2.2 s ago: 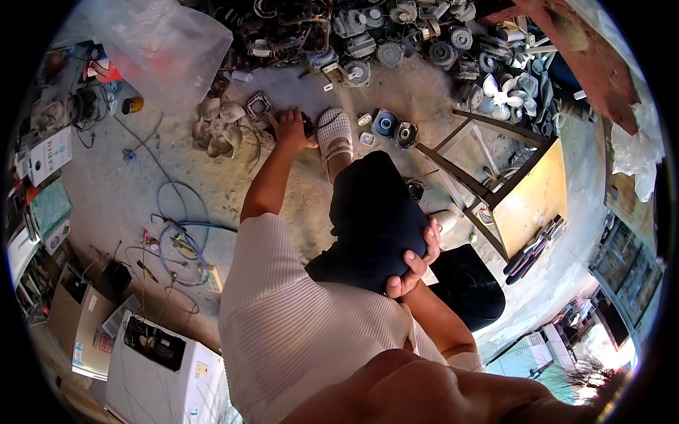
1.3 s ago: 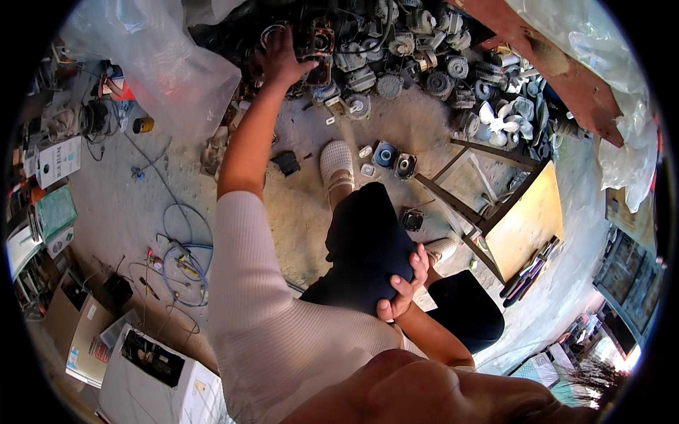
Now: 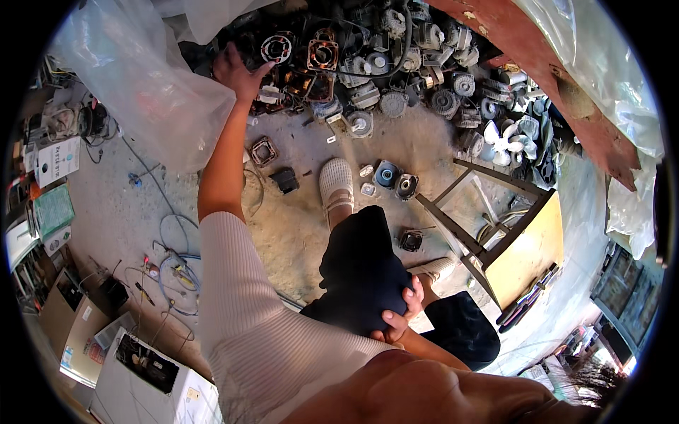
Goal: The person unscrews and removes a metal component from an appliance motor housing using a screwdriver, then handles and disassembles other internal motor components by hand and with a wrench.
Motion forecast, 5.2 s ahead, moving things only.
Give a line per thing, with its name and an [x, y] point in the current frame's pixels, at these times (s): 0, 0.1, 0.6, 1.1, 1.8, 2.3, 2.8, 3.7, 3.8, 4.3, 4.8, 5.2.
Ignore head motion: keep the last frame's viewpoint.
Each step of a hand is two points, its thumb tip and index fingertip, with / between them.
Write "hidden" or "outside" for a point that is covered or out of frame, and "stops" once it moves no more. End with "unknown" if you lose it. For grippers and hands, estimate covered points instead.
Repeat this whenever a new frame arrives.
coil with white ring: [276, 50] [276, 50] [280, 49] [269, 49] [252, 53] stops
rusty square stator frame: [321, 87] [321, 87] [321, 87] [321, 87] [321, 87] [321, 87] [321, 87] [321, 87] [321, 87] [321, 87] [318, 88] [273, 122]
left hand: [273, 64]/[237, 41] [284, 62]/[261, 30] [289, 66]/[285, 36] [283, 52]/[261, 32] [314, 81]/[302, 47] [292, 111]/[289, 72] [243, 77]/[223, 75] [313, 92]/[301, 65] [310, 96]/[294, 74] [266, 66]/[231, 55] [334, 97]/[327, 66] [292, 115]/[255, 114]
right hand: [366, 336]/[377, 315] [366, 337]/[377, 316] [370, 311]/[375, 321] [361, 319]/[370, 321] [362, 331]/[368, 332] [359, 346]/[360, 343] [358, 346]/[364, 342] [355, 352]/[359, 342] [354, 353]/[359, 343] [356, 356]/[361, 345] [357, 353]/[362, 346] [357, 348]/[362, 342]

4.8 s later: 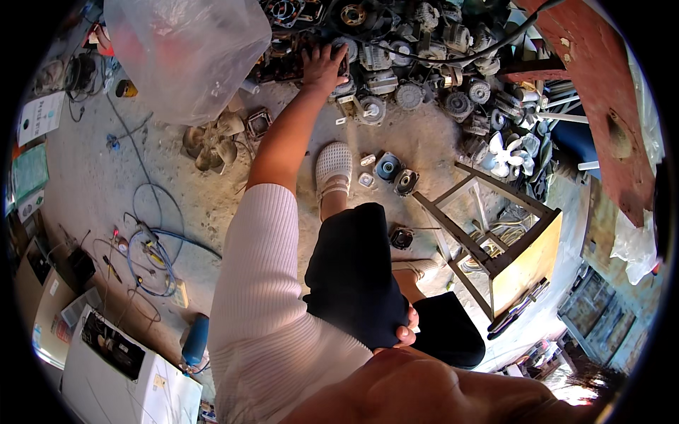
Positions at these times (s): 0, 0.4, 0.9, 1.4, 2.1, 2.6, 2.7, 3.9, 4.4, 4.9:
black plastic block: [282, 159] [282, 159] [282, 159] [282, 159] [238, 185] [228, 185] stops
rusty square stator frame: [333, 66] [280, 92] hidden hidden hidden hidden hidden hidden hidden hidden
pale square stator frame: [259, 123] [259, 123] [261, 122] [253, 108] stops
grey motor with mounting brackets: [344, 88] [344, 88] [344, 88] [344, 88] [344, 88] [344, 88] [344, 88] [395, 149] [543, 263] [546, 286]
left hand: [346, 78]/[347, 44] [303, 87]/[260, 80] [263, 125]/[251, 97] [282, 130]/[266, 106] [248, 191]/[239, 173] [328, 113]/[330, 120] [340, 106]/[344, 116] [371, 172]/[366, 178] [489, 242]/[472, 233] [524, 282]/[525, 261]
right hand: [355, 357]/[363, 351] [356, 352]/[364, 346] [359, 352]/[365, 347] [360, 351]/[367, 347] [356, 348]/[365, 346] [351, 346]/[360, 346] [350, 346]/[360, 346] [339, 353]/[351, 358] [361, 344]/[367, 324] [355, 337]/[379, 323]

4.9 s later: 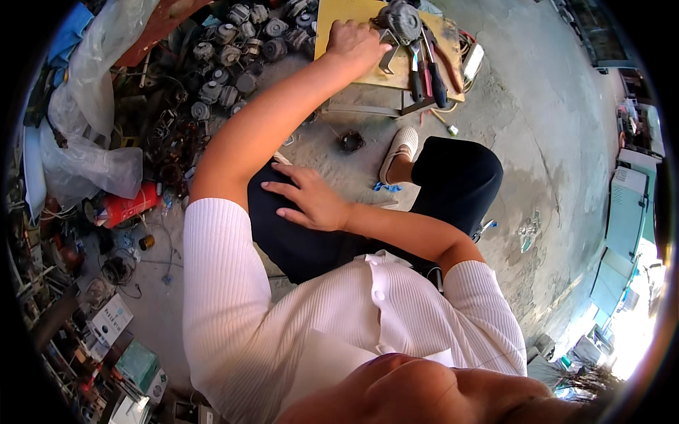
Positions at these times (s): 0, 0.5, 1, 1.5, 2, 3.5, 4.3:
blue-grey motor end cover: [288, 120] [288, 120] [272, 113] [254, 105] [304, 67] [337, 7] [288, 8]
long dark-handled screwdriver: [434, 70] [434, 70] [434, 70] [434, 70] [437, 79] [406, 58] [404, 55]
left hand: [386, 46]/[366, 40] [260, 87]/[262, 93] [301, 120]/[292, 125] [248, 102]/[237, 104] [270, 59]/[291, 68] [290, 4]/outside [297, 15]/outside
right hand: [284, 212]/[268, 186] [359, 180]/[350, 165] [366, 190]/[363, 175] [346, 173]/[341, 163] [424, 54]/[428, 40] [421, 79]/[416, 59] [420, 76]/[422, 55]

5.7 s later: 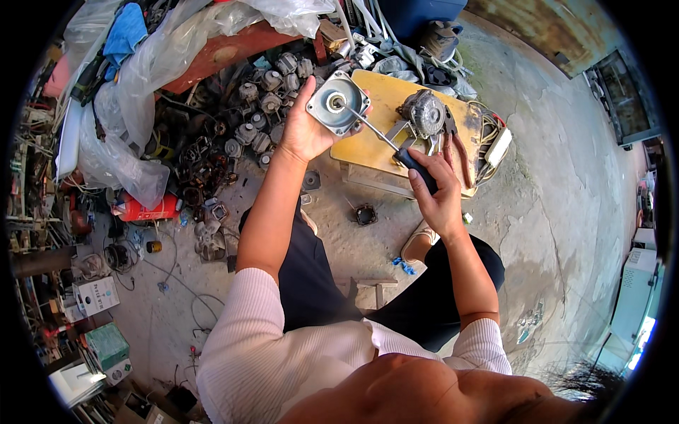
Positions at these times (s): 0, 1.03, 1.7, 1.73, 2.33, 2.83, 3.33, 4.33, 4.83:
blue-grey motor end cover: [337, 103] [345, 101] [340, 107] [340, 107] [336, 113] [334, 116] [334, 110] [341, 117] [334, 113]
long dark-handled screwdriver: [398, 151] [397, 150] [380, 162] [380, 162] [372, 167] [374, 163] [376, 164] [367, 160] [375, 167]
metal retaining ring: [335, 102] [341, 101] [336, 107] [335, 107] [331, 112] [327, 115] [329, 110] [334, 118] [330, 111]
left hand: [306, 76]/[347, 75] [314, 77]/[356, 78] [308, 86]/[342, 69] [308, 85]/[343, 70] [311, 93]/[340, 76] [312, 94]/[331, 80] [301, 89]/[335, 73] [322, 96]/[336, 81] [306, 91]/[339, 73]
right hand: [412, 173]/[412, 153] [409, 174]/[410, 154] [388, 180]/[385, 151] [391, 175]/[383, 151] [372, 178]/[365, 179] [375, 177]/[382, 161] [388, 174]/[374, 165] [372, 187]/[368, 157] [376, 182]/[367, 165]

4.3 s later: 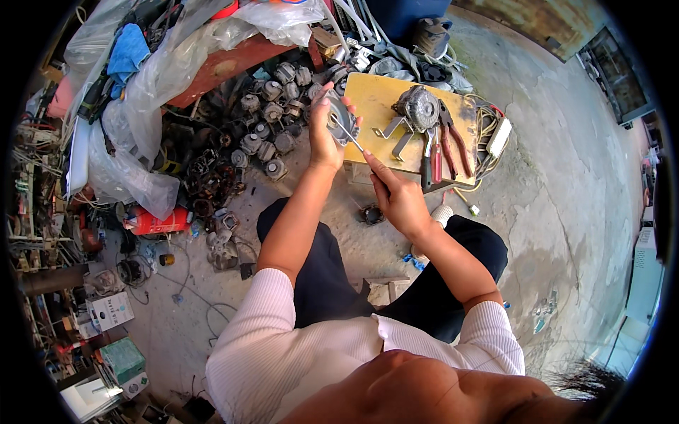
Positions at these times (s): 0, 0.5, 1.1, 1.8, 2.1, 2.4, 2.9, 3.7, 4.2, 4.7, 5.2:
blue-grey motor end cover: [339, 119] [332, 115] [338, 118] [338, 121] [340, 119] [339, 116] [313, 114] [340, 135] [343, 128] [343, 130] [337, 127]
long dark-handled screwdriver: [367, 157] [375, 163] [379, 152] [381, 165] [377, 168] [379, 165] [399, 151] [414, 166] [397, 163] [395, 163] [406, 156]
metal retaining ring: [333, 120] [328, 114] [333, 117] [333, 120] [336, 119] [334, 119] [367, 121] [368, 155] stops
small metal spring washer: hidden hidden hidden hidden hidden hidden [309, 114] [338, 134] [341, 128] [340, 130] [355, 123]
left hand: [320, 100]/[332, 85] [304, 97]/[333, 78] [316, 95]/[345, 82] [311, 100]/[345, 85] [315, 100]/[343, 85] [314, 98]/[336, 87] [291, 92]/[316, 91] [329, 103]/[352, 112] [316, 94]/[359, 106] [316, 95]/[361, 106] [311, 94]/[350, 104]
right hand: [374, 183]/[368, 154] [377, 177]/[368, 162] [390, 173]/[380, 144] [385, 170]/[371, 156] [388, 161]/[368, 154] [382, 166]/[370, 151] [407, 165]/[402, 150] [428, 179]/[422, 160] [411, 178]/[404, 160] [410, 176]/[401, 159] [423, 166]/[411, 152]

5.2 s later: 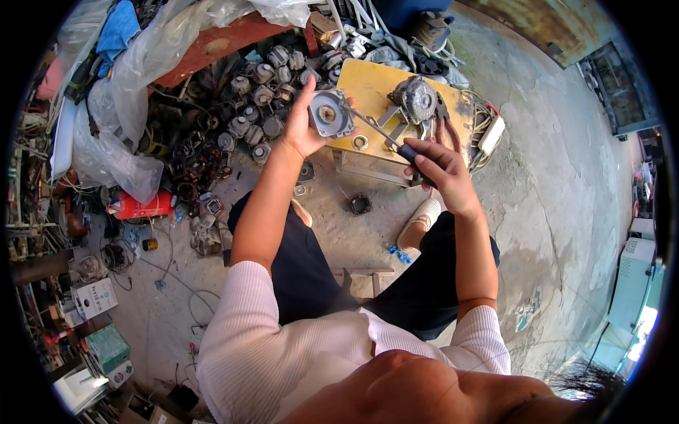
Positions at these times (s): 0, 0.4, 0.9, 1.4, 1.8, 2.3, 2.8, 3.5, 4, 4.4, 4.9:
blue-grey motor end cover: [330, 113] [329, 129] [333, 129] [335, 124] [337, 131] [338, 140] [340, 131] [340, 128] [341, 130] [342, 130] [334, 138]
long dark-handled screwdriver: [400, 147] [404, 161] [417, 162] [404, 157] [403, 157] [403, 165] [409, 158] [402, 162] [405, 163] [410, 161] [431, 158]
small metal spring washer: [349, 109] [363, 131] [366, 132] hidden hidden hidden hidden hidden hidden [367, 134] [367, 134]
left hand: [305, 77]/[345, 90] [316, 85]/[350, 109] [321, 88]/[352, 113] [296, 81]/[356, 102] [300, 82]/[364, 113] [317, 83]/[367, 115] [317, 81]/[363, 113] [306, 86]/[355, 105] [309, 85]/[359, 107] [314, 91]/[356, 107] [300, 93]/[351, 117]
right hand: [417, 158]/[406, 143] [417, 171]/[410, 157] [433, 174]/[424, 158] [417, 175]/[412, 153] [418, 175]/[412, 154] [420, 181]/[410, 162] [423, 172]/[412, 162] [419, 179]/[411, 159] [422, 178]/[415, 158] [422, 177]/[416, 158] [445, 173]/[438, 156]

